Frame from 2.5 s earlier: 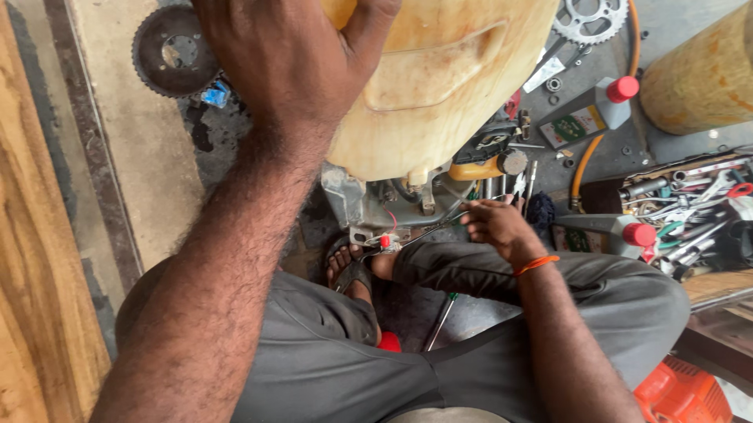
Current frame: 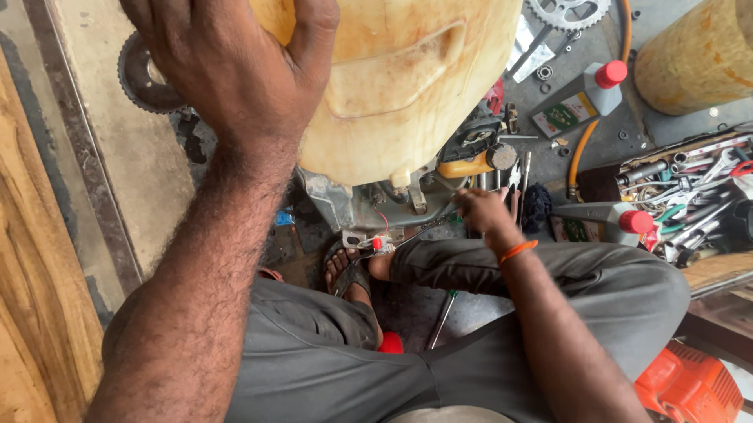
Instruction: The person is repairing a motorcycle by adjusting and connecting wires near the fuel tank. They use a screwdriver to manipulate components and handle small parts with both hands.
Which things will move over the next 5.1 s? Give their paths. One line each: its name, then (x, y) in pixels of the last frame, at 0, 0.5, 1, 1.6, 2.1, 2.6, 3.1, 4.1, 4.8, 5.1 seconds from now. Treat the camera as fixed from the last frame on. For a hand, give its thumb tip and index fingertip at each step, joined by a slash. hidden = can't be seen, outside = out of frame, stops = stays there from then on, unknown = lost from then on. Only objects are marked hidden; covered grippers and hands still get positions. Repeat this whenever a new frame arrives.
yellowed sprayer tank with engine: hidden hidden (392, 72) (392, 73) (393, 74) (380, 73) (368, 73) stops
small steel spanner: (447, 186) (452, 182) (428, 185) (432, 189) (435, 189) (449, 181) (445, 178) (433, 193) (444, 182) (435, 187)
right hand: (456, 190)/(448, 198) (470, 189)/(461, 195) (431, 197)/(422, 211) (435, 199)/(429, 207) (439, 197)/(431, 206) (459, 179)/(457, 186) (456, 179)/(456, 184) (439, 199)/(431, 210) (455, 176)/(459, 184) (446, 188)/(447, 197)

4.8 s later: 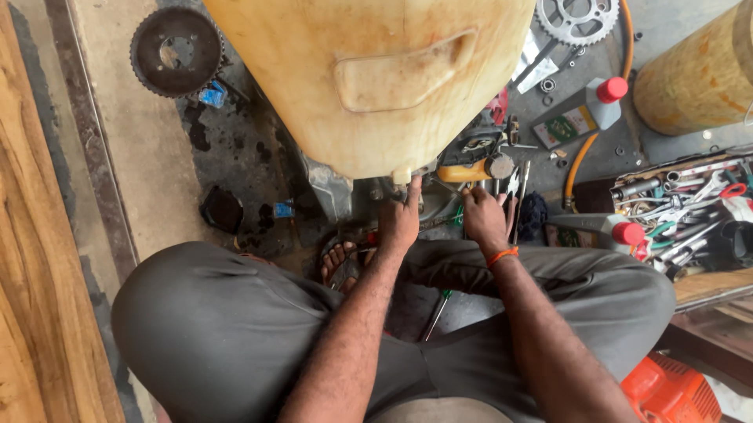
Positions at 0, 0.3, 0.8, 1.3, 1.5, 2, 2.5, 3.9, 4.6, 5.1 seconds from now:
small steel spanner: (449, 188) (440, 193) (430, 194) (490, 212) (492, 211) (496, 206) stops
left hand: (419, 177)/(413, 206) (422, 177)/(415, 205) (426, 172)/(406, 157) (395, 189)/(398, 193) (344, 179)/(325, 185) (374, 153)/(302, 148) (397, 224)/(389, 217) (421, 193)/(403, 185) (425, 193)/(410, 190) (428, 188)/(413, 185)
right hand: (461, 182)/(464, 191) (452, 194)/(452, 203) (416, 201)/(422, 208) (479, 192)/(476, 202) (459, 214)/(473, 218) (441, 247)/(460, 248) (403, 229)/(400, 219) (433, 164)/(426, 163) (436, 163)/(424, 162) (443, 150)/(433, 161)

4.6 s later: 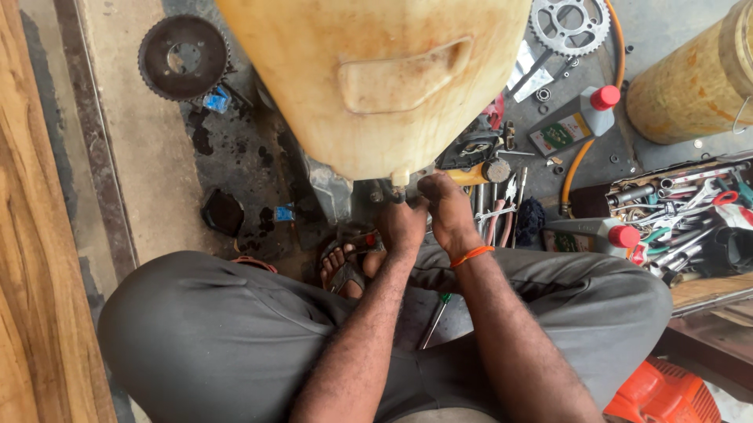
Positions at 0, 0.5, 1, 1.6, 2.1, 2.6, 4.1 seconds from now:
yellowed sprayer tank with engine: (386, 78) (386, 78) (386, 78) (386, 78) (386, 78) (400, 42) (408, 97)
left hand: (425, 199)/(410, 195) (428, 194)/(412, 191) (421, 197)/(408, 194) (395, 205)/(395, 206) (390, 197)/(387, 197) (392, 103)/(302, 117) (426, 51)/(229, 27)
right hand: (436, 169)/(423, 168) (443, 156)/(432, 167) (425, 169)/(417, 168) (410, 262)/(430, 247) (409, 263)/(432, 231) (407, 259)/(430, 231) (407, 261)/(439, 235)

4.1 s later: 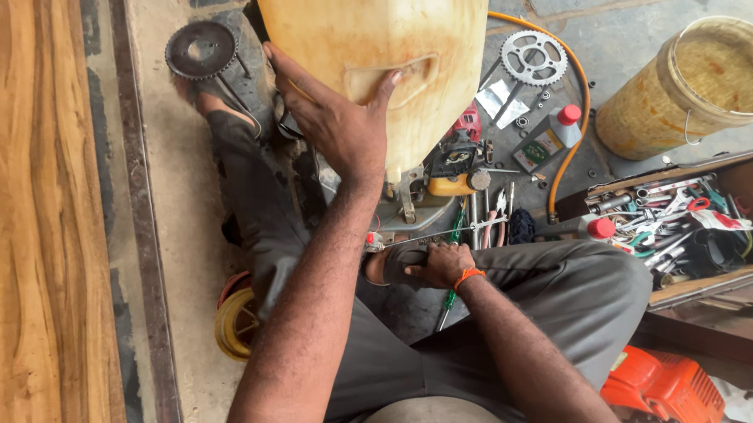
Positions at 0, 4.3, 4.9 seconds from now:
yellowed sprayer tank with engine: (382, 73) hidden (388, 58)
right hand: (406, 272)/(435, 251) (424, 210)/(416, 202) (426, 192)/(419, 196)

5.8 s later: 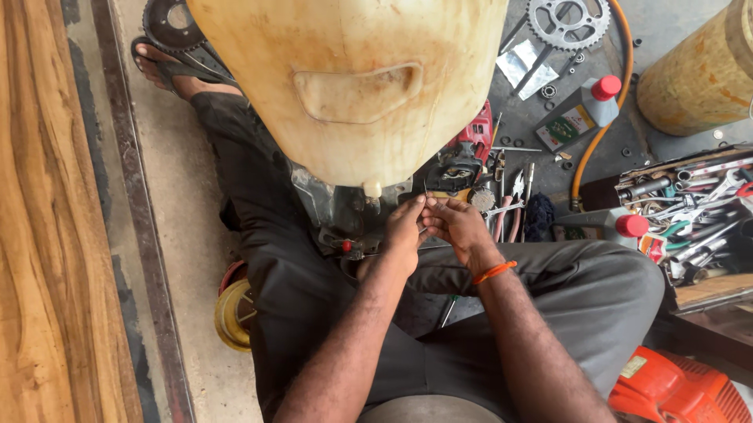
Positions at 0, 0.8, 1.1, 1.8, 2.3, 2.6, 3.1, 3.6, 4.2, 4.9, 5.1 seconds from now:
red wire with ring terminal: hidden hidden hidden hidden hidden hidden hidden (273, 235) (269, 189) (266, 150) hidden
left hand: (418, 200)/(429, 197) (428, 173)/(433, 172) (421, 182)/(420, 184) (431, 197)/(428, 190) (424, 202)/(429, 194) (426, 197)/(432, 195) (427, 198)/(434, 198) (435, 200)/(442, 194) (427, 205)/(432, 206) (283, 146)/(277, 154) (288, 149)/(282, 155)
right hand: (435, 200)/(427, 201) (441, 178)/(431, 186) (430, 173)/(422, 178) (438, 194)/(431, 200) (430, 205)/(429, 207) (432, 207)/(437, 205) (438, 206)/(433, 206) (447, 200)/(440, 208) (446, 198)/(440, 203) (525, 226)/(546, 202) (581, 261)/(608, 227)

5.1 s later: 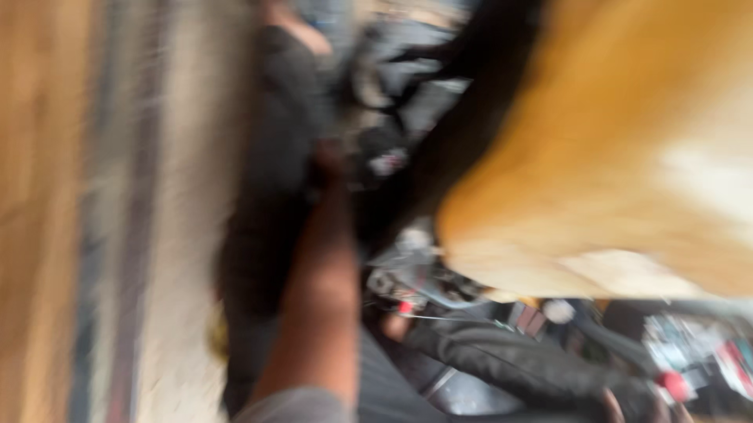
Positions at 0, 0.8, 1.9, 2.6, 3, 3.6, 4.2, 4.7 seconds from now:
pink-handled pliers: (527, 317) (550, 326) (651, 355) (468, 375) (422, 359) (377, 302) (258, 288) (360, 293)
red wire with ring terminal: hidden hidden (450, 356) (473, 390) (400, 386) (342, 356) (153, 290) (247, 319)
left hand: (341, 138)/(331, 140) (351, 119)/(354, 118) (446, 353)/(454, 341) (460, 380)/(461, 364) (410, 380)/(402, 367) (350, 333)/(346, 320) (152, 286)/(149, 271) (250, 314)/(251, 306)
right hand: (599, 391)/(639, 374) (549, 303)/(551, 302) (681, 394)/(669, 347) outside/(444, 402) outside/(402, 396) (367, 352)/(367, 338) (236, 324)/(241, 306) (363, 317)/(343, 295)

